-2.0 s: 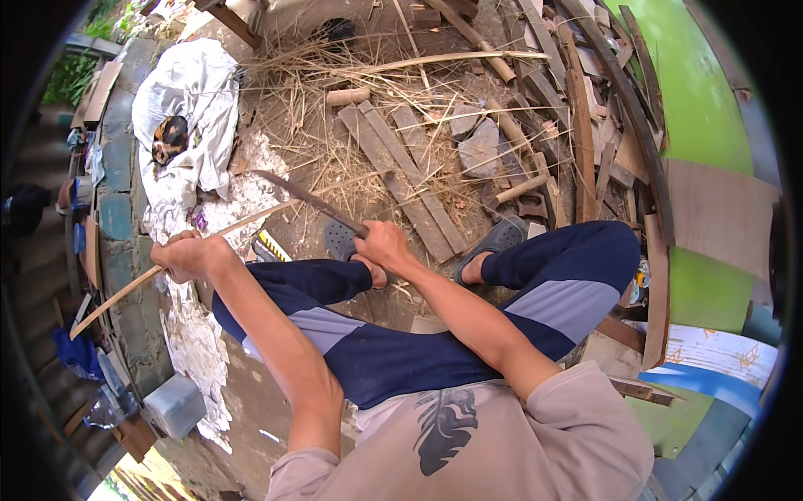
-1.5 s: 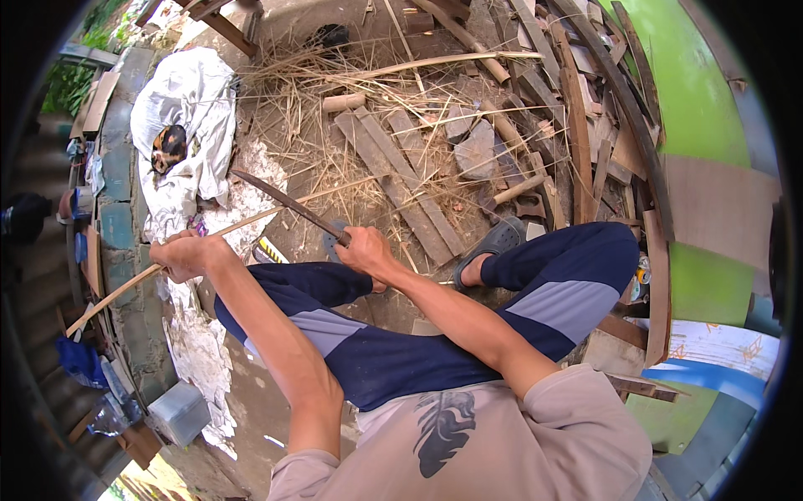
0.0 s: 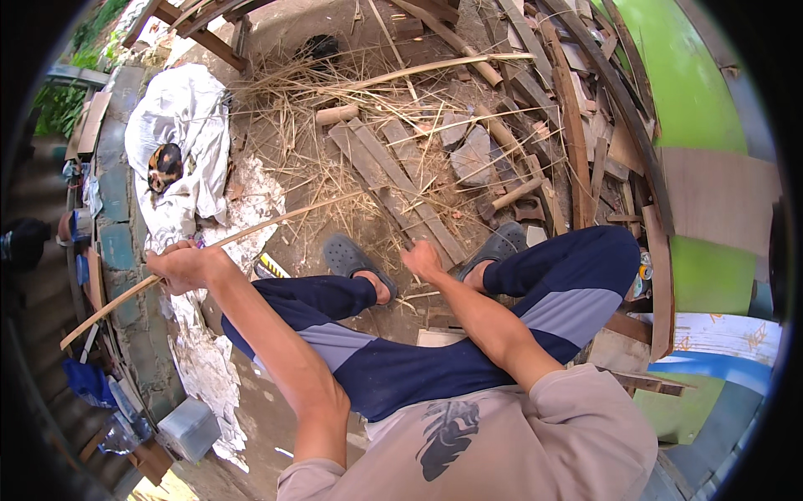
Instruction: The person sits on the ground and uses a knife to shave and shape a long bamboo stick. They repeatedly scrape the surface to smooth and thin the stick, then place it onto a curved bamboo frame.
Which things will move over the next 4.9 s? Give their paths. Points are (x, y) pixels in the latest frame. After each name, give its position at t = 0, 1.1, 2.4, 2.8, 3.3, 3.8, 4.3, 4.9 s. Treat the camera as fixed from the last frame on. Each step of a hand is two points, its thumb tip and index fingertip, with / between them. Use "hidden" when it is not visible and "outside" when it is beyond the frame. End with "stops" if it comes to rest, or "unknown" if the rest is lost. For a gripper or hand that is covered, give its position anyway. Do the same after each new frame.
long bamboo stick: (228, 239) (242, 255) (225, 257) (283, 222) (301, 234) (295, 215) (313, 237) (218, 278)
long knife with wooden handle: (393, 219) (311, 237) (416, 182) (522, 124) (585, 180) (581, 174) (560, 165) (507, 159)
left hand: (152, 251)/(169, 259) (155, 305)/(201, 263) (138, 327)/(167, 279) (162, 313)/(175, 276) (178, 291)/(186, 247) (175, 285)/(179, 224) (130, 332)/(143, 319) (102, 405)/(137, 402)
right hand: (404, 249)/(414, 250) (360, 282)/(370, 273) (412, 216)/(425, 226) (473, 163)/(483, 178) (534, 172)/(527, 161) (546, 162)/(530, 144) (524, 160)/(512, 146) (481, 172)/(474, 172)

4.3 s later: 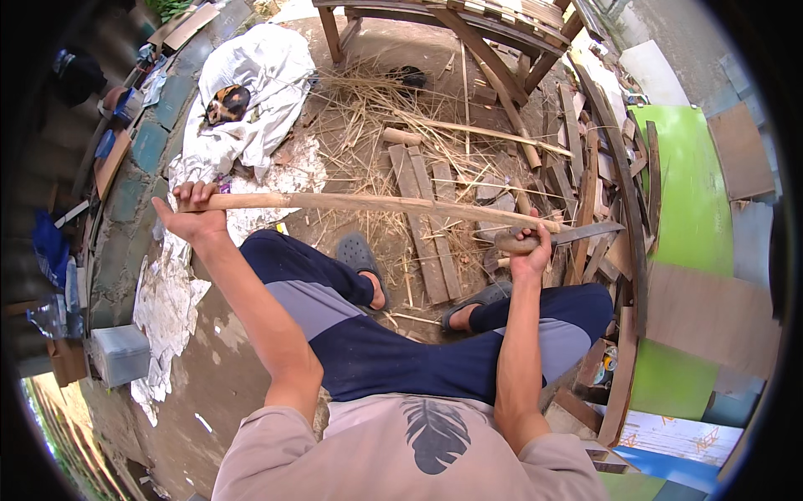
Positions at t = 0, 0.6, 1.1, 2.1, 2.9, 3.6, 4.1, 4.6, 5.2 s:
long bamboo stick: (376, 203) (321, 173) (360, 176) (380, 203) (386, 209) (402, 206) (406, 203) (387, 204) (390, 204)
long knife with wooden handle: (567, 235) (526, 222) (509, 216) (359, 209) (369, 208) (369, 213) (400, 207) (350, 225) (369, 207)
left hand: (153, 200)/(177, 194) (114, 208)/(156, 231) (182, 185)/(233, 212) (262, 254)/(298, 267) (270, 284)/(294, 289) (297, 286)/(315, 285) (299, 290)/(319, 290) (265, 266)/(300, 279) (272, 266)/(306, 278)
right hand: (542, 223)/(535, 211) (503, 225)/(496, 224) (486, 227)/(480, 229) (388, 273)/(400, 277) (402, 277)/(408, 268) (415, 272)/(422, 267) (429, 269)/(436, 268) (397, 285)/(406, 284) (397, 274)/(403, 274)

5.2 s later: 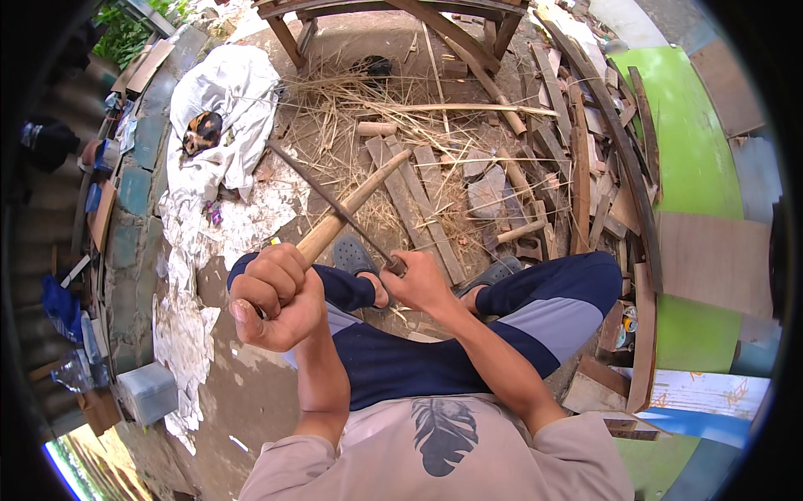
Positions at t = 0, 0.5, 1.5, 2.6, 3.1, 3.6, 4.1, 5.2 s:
long bamboo stick: (339, 215) (337, 218) (347, 208) (343, 210) (336, 208) (336, 204) (331, 202) (323, 225)
long knife with wooden handle: (341, 212) (325, 225) (387, 201) (307, 233) (349, 207) (365, 206) (427, 209) (313, 238)
left hand: (231, 306)/(272, 307) (242, 316)/(273, 315) (218, 278)/(271, 304) (208, 285)/(265, 300) (197, 286)/(249, 295) (195, 288)/(246, 293) (184, 279)/(242, 281) (198, 275)/(255, 269)
right hand: (382, 275)/(389, 273) (381, 276)/(390, 269) (410, 256)/(416, 253) (367, 284)/(374, 283) (376, 268)/(384, 265) (391, 259)/(396, 251) (429, 246)/(434, 257) (373, 309)/(388, 306)

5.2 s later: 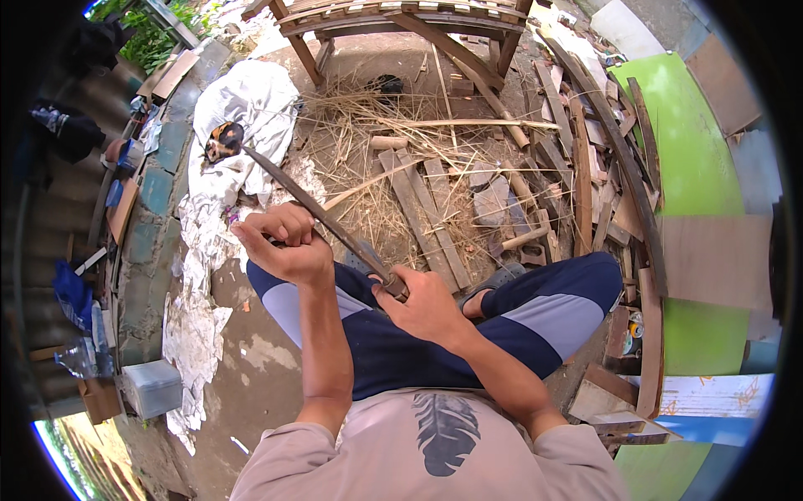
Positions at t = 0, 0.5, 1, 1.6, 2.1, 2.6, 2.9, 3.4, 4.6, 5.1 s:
long bamboo stick: (339, 198) (342, 201) (349, 196) (312, 181) (373, 146) (456, 86) (508, 120) (442, 166) (299, 181) (303, 182)
long knife with wooden handle: (329, 223) (338, 221) (349, 215) (420, 150) (473, 125) (511, 117) (539, 145) (526, 172) (395, 236) (417, 225)
left hand: (228, 230)/(277, 233) (231, 235)/(272, 256) (240, 241)/(276, 266) (141, 264)/(196, 244) (157, 103)/(206, 77) (389, 95)/(405, 81) (448, 212)/(450, 232) (335, 186)/(351, 178) (289, 177)/(316, 179) (275, 183)/(312, 176)
right hand: (380, 288)/(394, 289) (388, 278)/(395, 271) (394, 265)/(401, 263) (422, 218)/(439, 201) (447, 196)/(467, 193) (465, 174)/(476, 175) (480, 162)/(488, 166) (474, 175)/(482, 179) (407, 263)/(418, 267) (423, 256)/(429, 260)

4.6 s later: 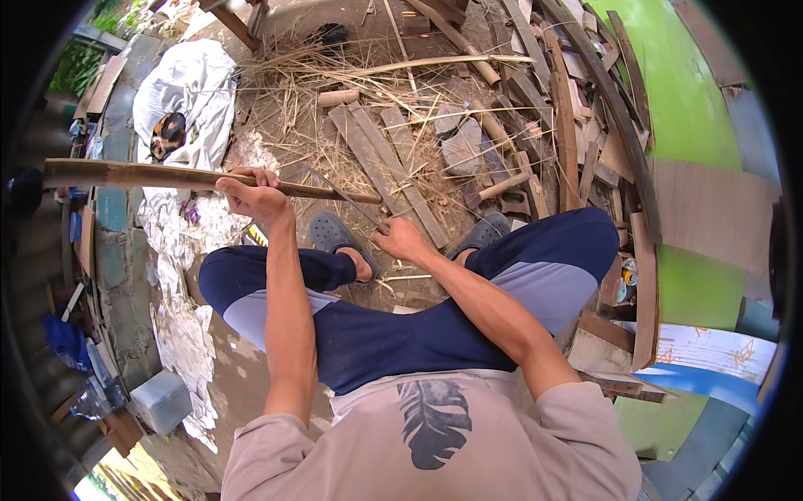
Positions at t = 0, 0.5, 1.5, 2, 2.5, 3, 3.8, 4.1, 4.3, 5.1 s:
long knife with wooden handle: (355, 205) (377, 188) (337, 190) (355, 186) (348, 182) (380, 190) (384, 195) (398, 211) (374, 190) (409, 201)
left hand: (212, 185)/(246, 173) (196, 200)/(239, 173) (203, 209)/(240, 179) (207, 200)/(245, 175) (203, 203)/(242, 177) (201, 206)/(238, 179) (196, 202)/(237, 177) (193, 209)/(232, 182) stops
right hand: (373, 234)/(386, 234) (389, 222)/(397, 224) (369, 226)/(379, 224) (386, 226)/(394, 227) (382, 218)/(391, 220) (398, 221)/(406, 224) (399, 223)/(407, 225) (402, 221)/(411, 227) (393, 219)/(404, 223) (413, 228)/(423, 233)

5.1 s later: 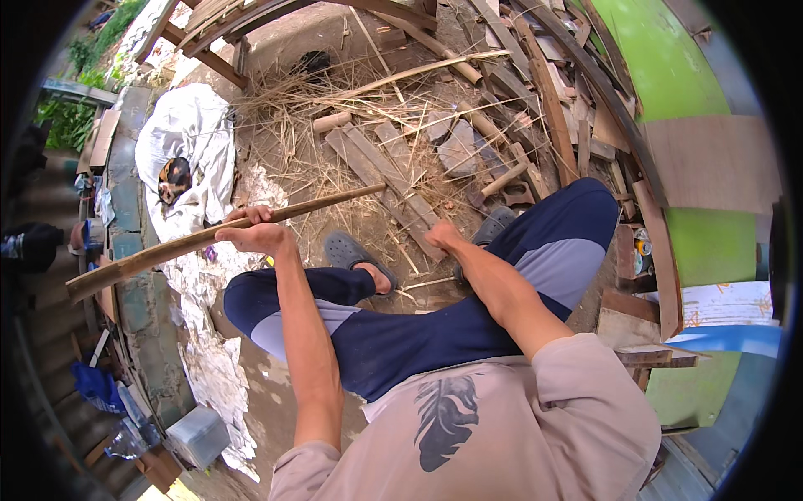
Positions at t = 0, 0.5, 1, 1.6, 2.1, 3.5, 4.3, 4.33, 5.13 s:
long bamboo stick: (236, 225) (238, 238) (237, 234) (240, 237) (241, 222) (240, 219) (220, 218) (221, 213) (237, 183)
long knife with wooden handle: (414, 210) (380, 209) (365, 202) (357, 201) (407, 206) (350, 201) (389, 201) (392, 197) (426, 125)
left hand: (211, 244)/(243, 218) (209, 260)/(240, 233) (209, 253)/(241, 225) (208, 258)/(236, 226) (209, 240)/(242, 216) (214, 232)/(245, 209) (213, 220)/(238, 200) (212, 221)/(237, 201) (245, 200)/(268, 173)
right hand: (423, 235)/(433, 239) (397, 232)/(406, 234) (395, 230)/(403, 229) (393, 231)/(401, 229) (415, 233)/(423, 234) (384, 229)/(393, 228) (407, 223)/(418, 223) (412, 222)/(425, 221) (431, 204)/(452, 198)

